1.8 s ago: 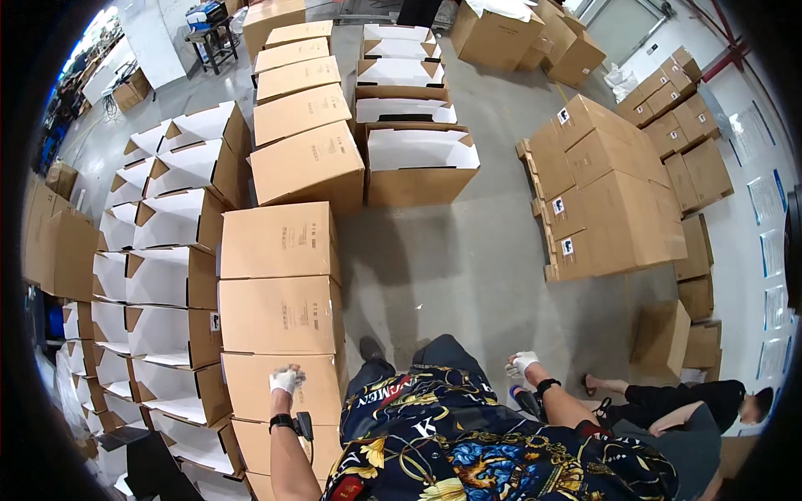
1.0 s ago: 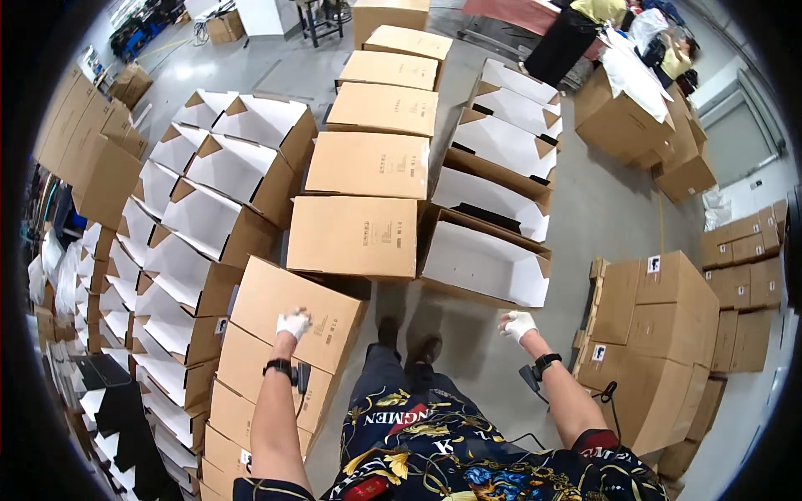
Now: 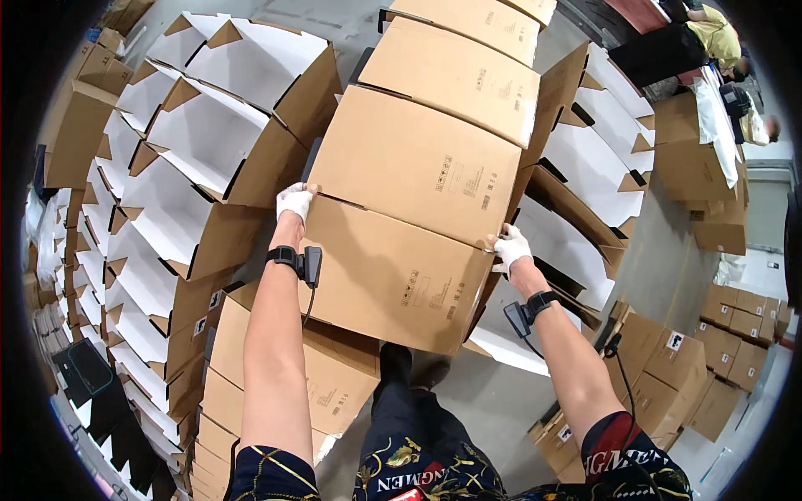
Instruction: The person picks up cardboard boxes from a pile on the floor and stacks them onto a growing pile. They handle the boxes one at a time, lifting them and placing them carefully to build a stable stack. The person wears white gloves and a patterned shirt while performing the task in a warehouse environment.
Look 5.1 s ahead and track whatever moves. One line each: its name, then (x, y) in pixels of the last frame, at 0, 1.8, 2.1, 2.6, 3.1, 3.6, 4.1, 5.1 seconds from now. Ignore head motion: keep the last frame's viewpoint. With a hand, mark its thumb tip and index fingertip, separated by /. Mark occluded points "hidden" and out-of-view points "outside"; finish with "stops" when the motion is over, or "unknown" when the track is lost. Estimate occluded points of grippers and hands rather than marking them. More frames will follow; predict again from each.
brown cardboard box with white lining: (391, 276) (524, 500) outside outside outside (470, 498) (462, 445) (462, 445)
brown cardboard box with white lining: (417, 163) (674, 337) (695, 413) outside (590, 496) (552, 452) (511, 397) (511, 397)
right hand: (489, 239)/(499, 224) (577, 414)/(591, 367) (596, 465)/(615, 427) outside/(609, 498) outside/(562, 500) (538, 489)/(549, 471) (495, 481)/(495, 474) (426, 497)/(425, 491)

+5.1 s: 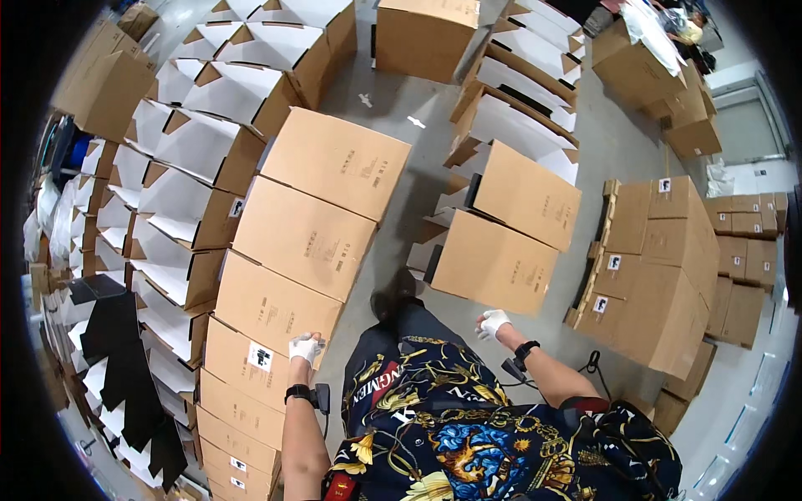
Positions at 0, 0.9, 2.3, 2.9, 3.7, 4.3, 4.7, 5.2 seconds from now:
brown cardboard box with white lining: (336, 162) (334, 166) (607, 224) (580, 409) (547, 391) (578, 403) (598, 411) (572, 449)
brown cardboard box with white lining: (305, 235) (308, 234) (438, 369) outside (391, 492) (453, 487) (502, 470) (486, 481)
left hand: (318, 336)/(317, 334) (272, 177)/(266, 176) (631, 204)/(625, 180) (555, 475)/(557, 475) (531, 438)/(537, 436) (613, 416)/(616, 416) (617, 429)/(630, 407) (552, 468)/(552, 458)
right hand: (480, 324)/(477, 320) (377, 230)/(393, 216) (481, 328)/(478, 312) (457, 438)/(463, 421) (431, 433)/(430, 410) (457, 426)/(457, 408) (495, 434)/(496, 423) (516, 476)/(518, 470)

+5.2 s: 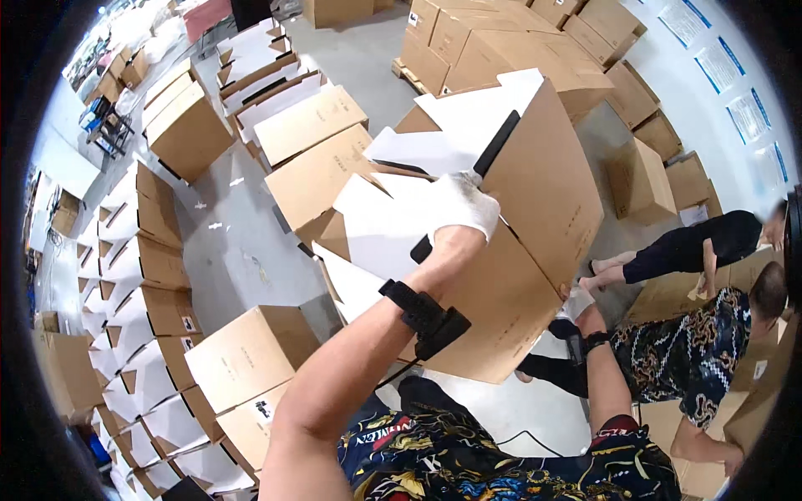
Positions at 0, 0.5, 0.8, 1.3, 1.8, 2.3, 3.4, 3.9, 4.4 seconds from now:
brown cardboard box with white lining: (533, 182) (452, 211) (382, 229) (355, 222) stops
brown cardboard box with white lining: (474, 301) (468, 319) (428, 294) (392, 279) (389, 289) (390, 277) stops
left hand: (487, 190)/(472, 186) (416, 267)/(409, 271) (359, 296)/(357, 296) (336, 293)/(333, 294) (349, 301)/(341, 306) (256, 360)/(263, 369) (189, 300)/(191, 302) (139, 268)/(140, 267) (135, 238)/(136, 236)
right hand: (566, 285)/(560, 279) (540, 250)/(536, 241) (468, 232)/(467, 215) (452, 298)/(460, 287) (449, 332)/(463, 320) (440, 347)/(441, 339) (367, 278)/(365, 274) (265, 212)/(267, 210) (237, 165)/(238, 165)

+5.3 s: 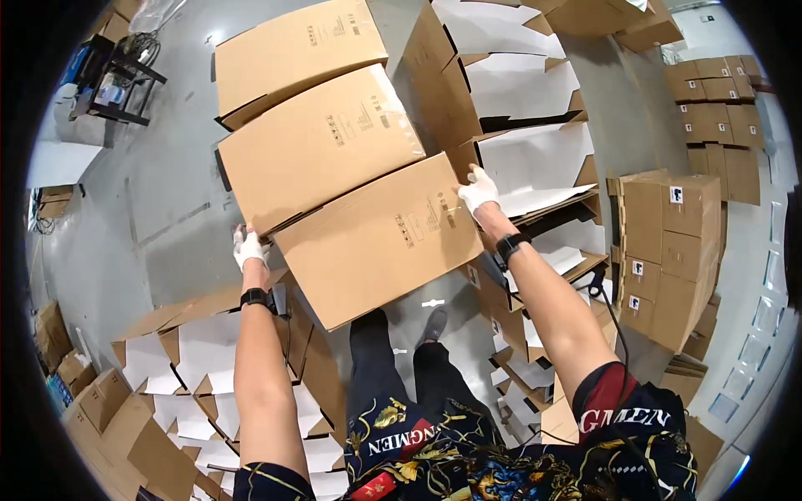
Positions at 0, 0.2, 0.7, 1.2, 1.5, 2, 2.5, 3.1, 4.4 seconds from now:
brown cardboard box with white lining: (376, 238) (369, 245) (369, 254) (368, 258) (369, 254) (378, 257) (338, 250) (366, 192) (655, 481)
brown cardboard box with white lining: (320, 148) (320, 148) (324, 155) (320, 156) (323, 154) (324, 141) (380, 71) (605, 76) outside
left hand: (241, 238)/(232, 239) (248, 229)/(240, 230) (266, 242)/(267, 247) (270, 248)/(264, 245) (263, 238)/(268, 234) (276, 226)/(275, 220) (260, 109)/(265, 112) outside unknown
right hand: (441, 192)/(456, 168) (428, 176)/(446, 151) (418, 175)/(430, 151) (415, 152)/(425, 152) (419, 151)/(426, 151) (442, 159)/(447, 159) (456, 170)/(455, 177) (538, 234)/(520, 235) outside

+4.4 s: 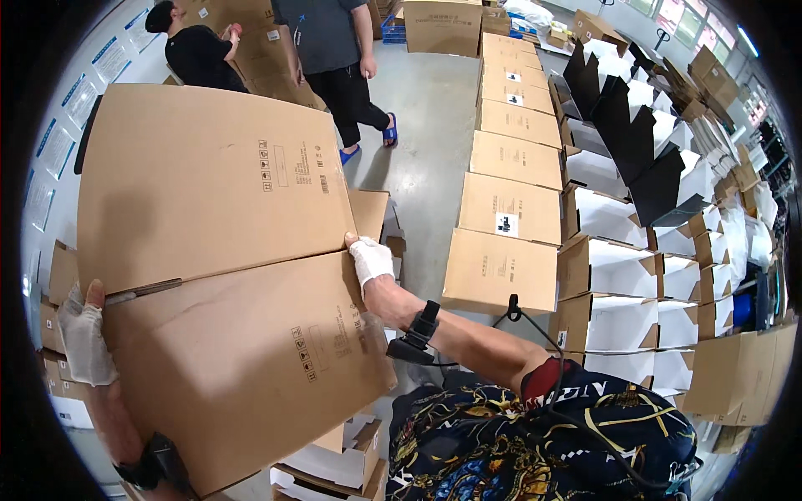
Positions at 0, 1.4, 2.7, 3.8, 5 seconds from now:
brown cardboard box with white lining: (248, 369) (286, 87) (378, 76) (340, 147) (349, 164)
brown cardboard box with white lining: (213, 185) (277, 52) (311, 88) (357, 103) (348, 109)
left hand: (92, 281)/(97, 271) (220, 47)/(221, 49) (329, 90)/(332, 93) (312, 152)/(297, 151) (310, 174)/(303, 185)
right hand: (350, 239)/(346, 245) (343, 79)/(344, 89) (338, 52)/(345, 52) (424, 134)/(422, 138) (409, 138)/(412, 139)

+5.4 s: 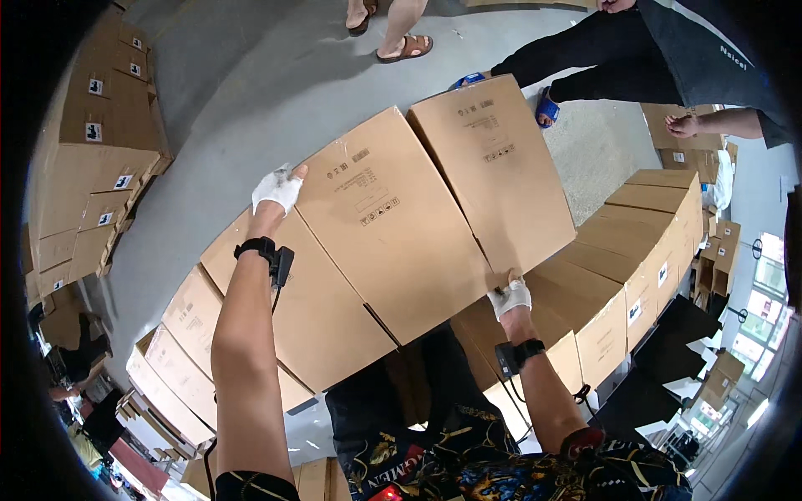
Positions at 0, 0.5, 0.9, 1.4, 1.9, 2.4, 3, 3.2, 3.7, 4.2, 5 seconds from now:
brown cardboard box with white lining: (160, 398) (160, 398) (160, 398) (160, 398) (160, 398) (179, 389) (195, 380) (192, 372) (186, 369) stops
brown cardboard box with white lining: (391, 225) (404, 210) (404, 210) (404, 210) (404, 210) hidden hidden hidden hidden hidden hidden
left hand: (300, 166)/(287, 168) (317, 183)/(315, 173) (331, 353)/(334, 349) (350, 445)/(352, 443) (306, 455)/(308, 453) (355, 458)/(357, 458) (357, 460)/(362, 451) (349, 470)/(355, 448) (373, 467)/(375, 465) outside/(363, 500) outside
right hand: (511, 271)/(508, 265) (540, 286)/(529, 280) (524, 274)/(520, 272) (393, 257)/(391, 261) (227, 319)/(225, 312) (154, 322)/(132, 306) (165, 332)/(154, 317) (163, 326)/(148, 309) (267, 388)/(265, 382) (245, 459)/(245, 458) (196, 478)/(196, 475)

